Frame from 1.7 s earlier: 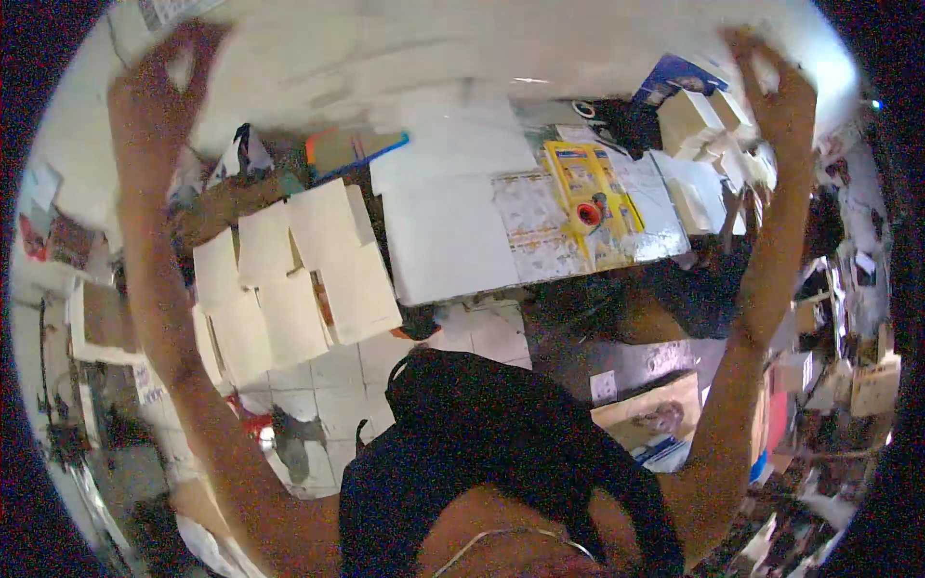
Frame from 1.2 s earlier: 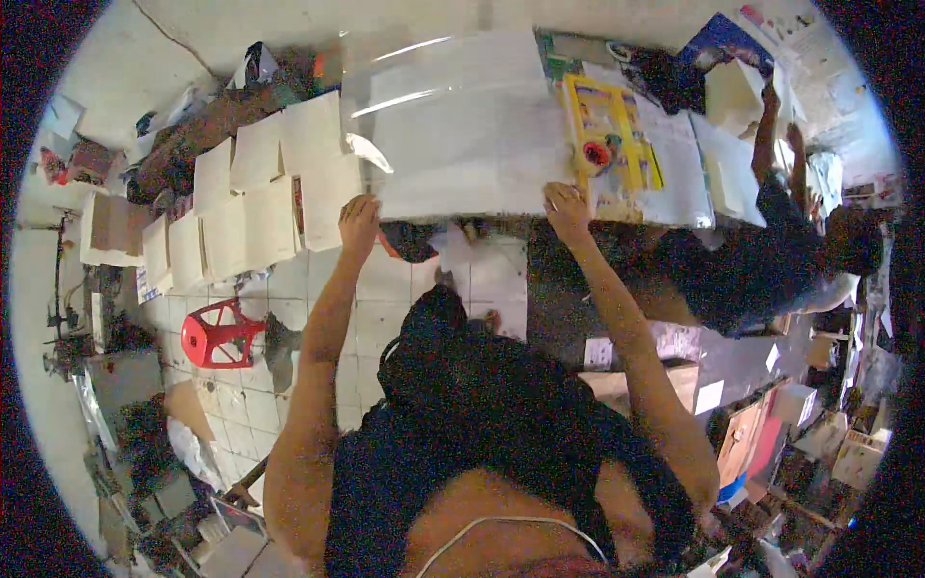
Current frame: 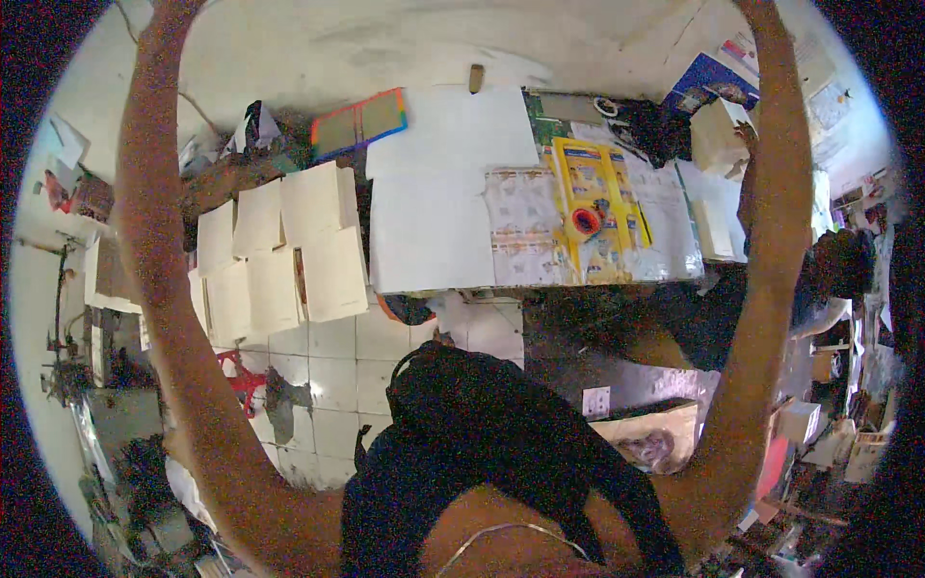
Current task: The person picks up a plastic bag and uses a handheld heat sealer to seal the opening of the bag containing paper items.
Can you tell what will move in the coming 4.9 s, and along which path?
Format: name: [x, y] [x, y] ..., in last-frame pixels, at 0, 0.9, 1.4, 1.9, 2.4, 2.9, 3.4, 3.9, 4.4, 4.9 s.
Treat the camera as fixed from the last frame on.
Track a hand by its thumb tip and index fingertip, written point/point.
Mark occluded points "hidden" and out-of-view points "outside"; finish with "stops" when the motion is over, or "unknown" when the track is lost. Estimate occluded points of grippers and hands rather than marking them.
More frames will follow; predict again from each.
clear plastic sheet: hidden [462, 201] [468, 212] [471, 217] [471, 217] [471, 217] [471, 217] [474, 217] stops
yellow utility knife: [640, 224] [640, 224] [640, 224] [645, 217] [628, 217] [607, 217] [612, 223] [561, 268] [580, 278] [563, 274]
red tape dispenser: [587, 221] [587, 221] [587, 221] [587, 221] [587, 221] [587, 222] [615, 182] stops

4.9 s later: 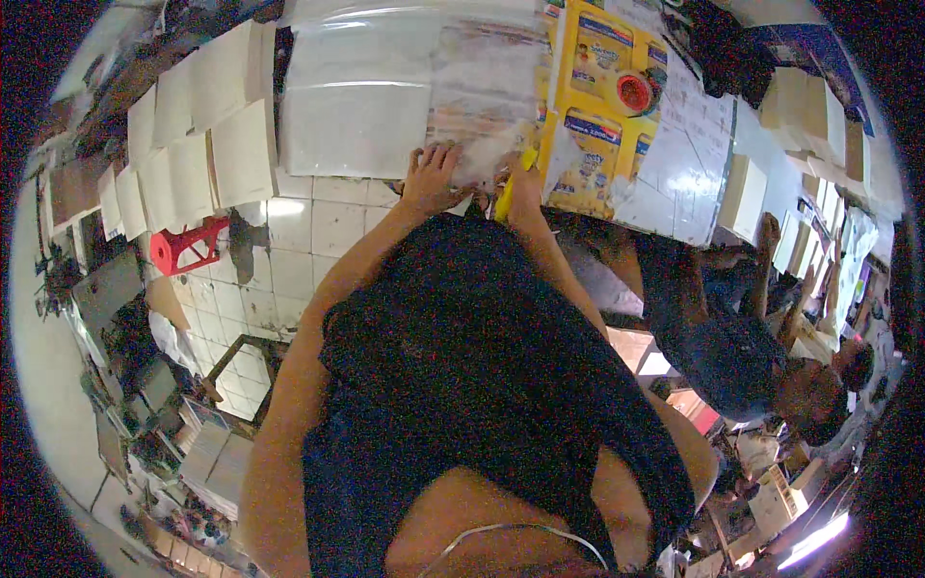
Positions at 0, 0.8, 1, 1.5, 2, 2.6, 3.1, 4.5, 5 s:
clear plastic sheet: [416, 90] [401, 99] [406, 91] [381, 106] [413, 93] [413, 91] [413, 94] [427, 99] [421, 73]
yellow utility knife: [515, 184] [545, 168] [546, 173] [447, 153] [323, 163] [302, 165] [303, 161] [363, 160] [398, 172]
left hand: [470, 174]/[460, 144] [415, 176]/[414, 147] [412, 177]/[413, 146] [299, 167]/[292, 131] [312, 171]/[314, 123] [314, 171]/[315, 124] [313, 175]/[316, 121] [317, 167]/[322, 120] [306, 187]/[308, 128]
right hand: [501, 157]/[506, 162] [528, 142]/[533, 141] [531, 141]/[537, 142] [450, 141]/[458, 138] [348, 165]/[347, 153] [332, 167]/[334, 156] [332, 168]/[337, 156] [384, 170]/[387, 164] [393, 186]/[395, 175]

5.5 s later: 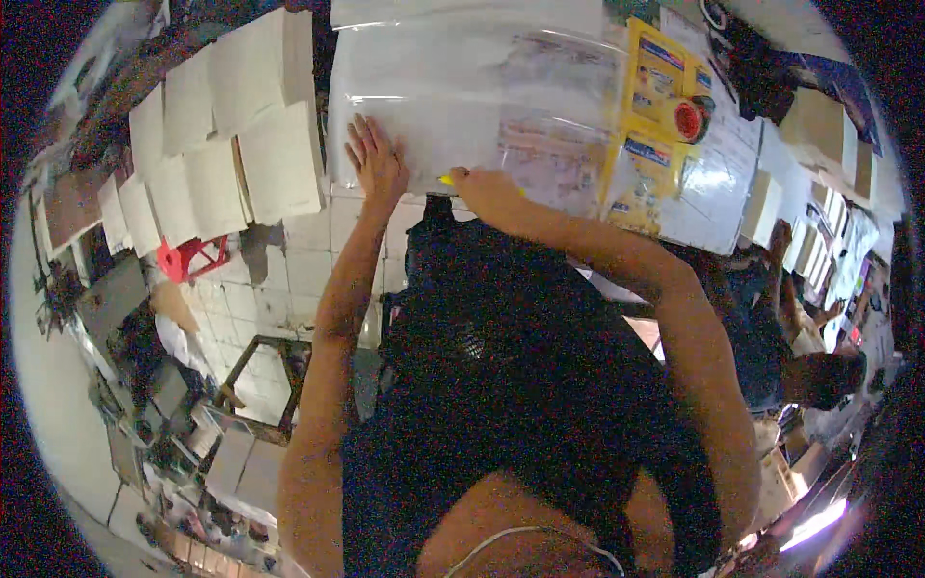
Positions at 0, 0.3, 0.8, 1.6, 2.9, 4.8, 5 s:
clear plastic sheet: [470, 104] [465, 106] [465, 111] [463, 117] [479, 103] [465, 94] [451, 96]
yellow utility knife: [457, 182] [448, 183] [487, 186] [584, 206] [605, 134] [584, 107] [584, 107]
left hand: [401, 134]/[368, 112] [393, 133]/[363, 112] [394, 132]/[364, 110] [395, 132]/[362, 111] [517, 204]/[524, 172] [238, 333]/[237, 326] [266, 304]/[260, 299]
right hand: [466, 183]/[465, 173] [458, 184]/[456, 173] [491, 192]/[491, 181] [592, 210]/[588, 195] [602, 142]/[605, 118] [544, 140]/[531, 116] [545, 142]/[531, 115]

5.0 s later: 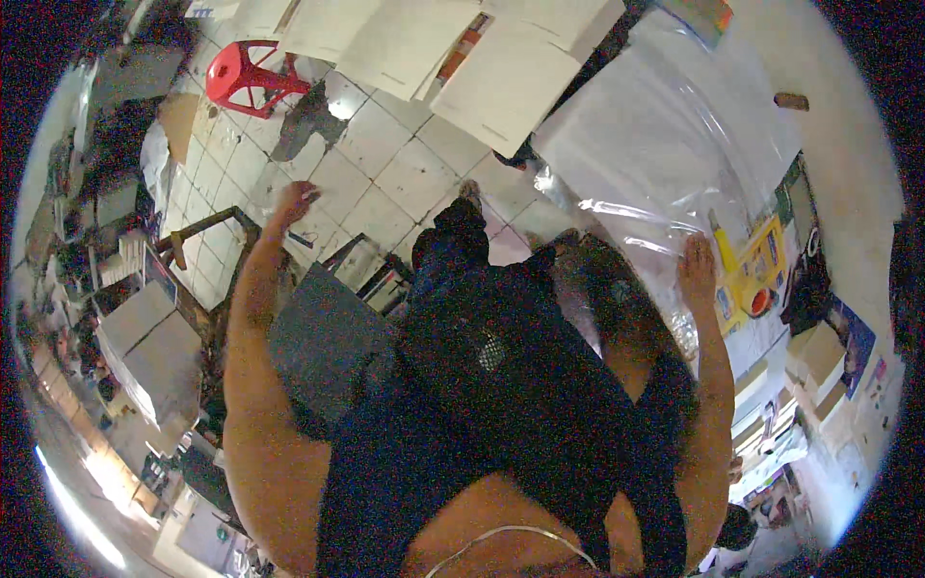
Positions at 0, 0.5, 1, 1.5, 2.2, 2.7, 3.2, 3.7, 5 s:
clear plastic sheet: [643, 166] [641, 169] [653, 174] [663, 175] [676, 185] [672, 166] [672, 143] [688, 157] [703, 182]
yellow utility knife: [724, 249] [724, 249] [724, 249] [707, 230] [701, 297] [699, 293] [703, 290] [694, 290] [655, 352]
left hand: [313, 194]/[308, 184] [414, 109]/[406, 109] [425, 175]/[406, 188] [612, 266]/[637, 238] [643, 120]/[636, 97] [713, 40]/[716, 13] [681, 28]/[680, 17] [729, 19]/[735, 4] [630, 273]/[638, 253]
right hand: [684, 256]/[692, 232] [677, 266]/[710, 253] [689, 280]/[718, 274] [704, 235]/[720, 220] [690, 285]/[702, 288] [686, 283]/[696, 295] [690, 276]/[695, 288] [683, 275]/[682, 283] [660, 352]/[660, 342]

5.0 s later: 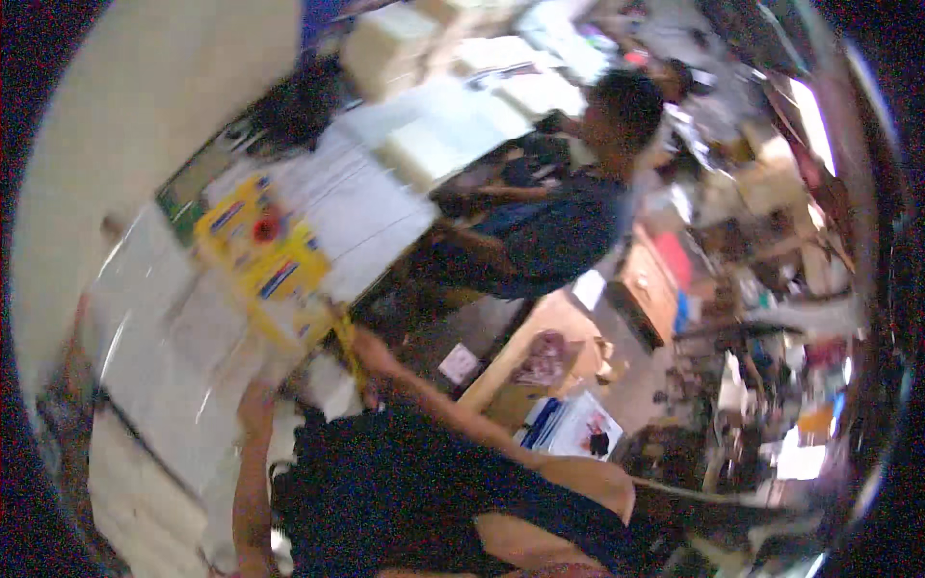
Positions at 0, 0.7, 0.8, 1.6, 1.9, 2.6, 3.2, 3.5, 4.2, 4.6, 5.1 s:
clear plastic sheet: [181, 354] [186, 366] [186, 361] [182, 385] stops
yellow utility knife: [348, 347] [323, 332] [324, 326] [322, 333] [316, 361] [334, 348] [319, 359] [316, 365] [299, 383] [294, 380] [337, 367]
left hand: [280, 392]/[266, 382] [271, 395]/[262, 380] [259, 387]/[258, 374] [258, 307]/[278, 300] [276, 317]/[286, 319] [263, 355]/[271, 357] [280, 333]/[287, 336] [279, 336]/[278, 341] [247, 349]/[251, 355] [245, 347]/[250, 352] [294, 354]/[303, 352]
right hand: [347, 340]/[344, 336] [324, 325]/[327, 331] [327, 319]/[331, 326] [324, 334]/[329, 342] [314, 348]/[315, 358] [331, 342]/[334, 344] [320, 355]/[323, 348] [318, 361]/[315, 358] [305, 381]/[294, 372] [303, 383]/[290, 372] [341, 385]/[342, 363]

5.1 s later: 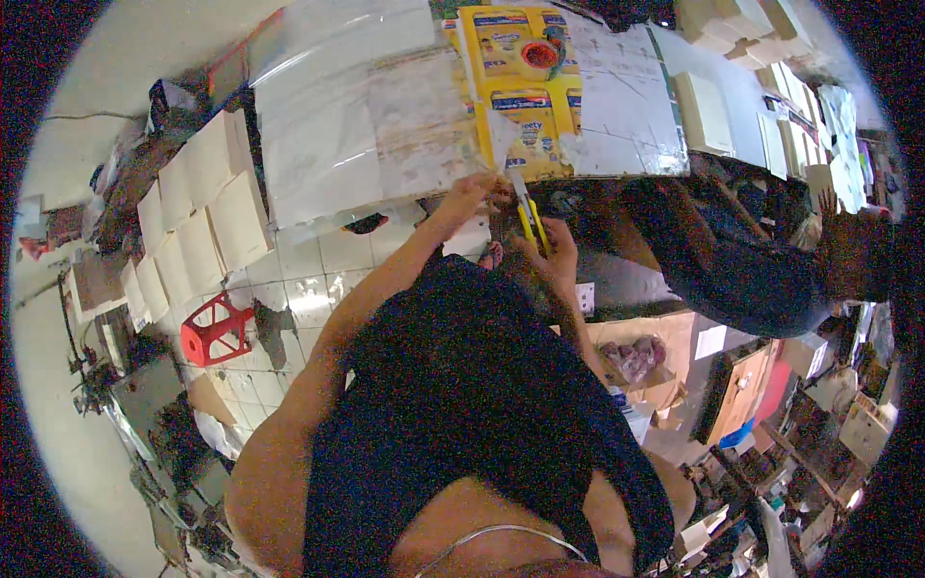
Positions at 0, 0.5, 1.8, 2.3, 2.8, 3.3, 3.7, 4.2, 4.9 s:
clear plastic sheet: [364, 118] [364, 118] [350, 129] [348, 133] [346, 134] [343, 128] [347, 127] [342, 123] [316, 112]
yellow utility knife: [529, 220] [552, 221] [477, 230] [471, 225] [479, 213] [491, 210] [495, 212] [490, 197] [472, 122]
left hand: [498, 175]/[504, 180] [442, 197]/[440, 168] [438, 179]/[424, 175] [438, 180]/[422, 176] [440, 180]/[422, 177] [472, 161]/[490, 174] [476, 164]/[480, 166] [469, 177]/[471, 172] [448, 180]/[446, 189]
right hand: [520, 238]/[536, 221] [546, 210]/[549, 201] [470, 225]/[469, 228] [464, 214]/[461, 225] [470, 197]/[467, 209] [483, 194]/[482, 204] [488, 195]/[490, 205] [483, 178]/[483, 194] [462, 100]/[461, 114]

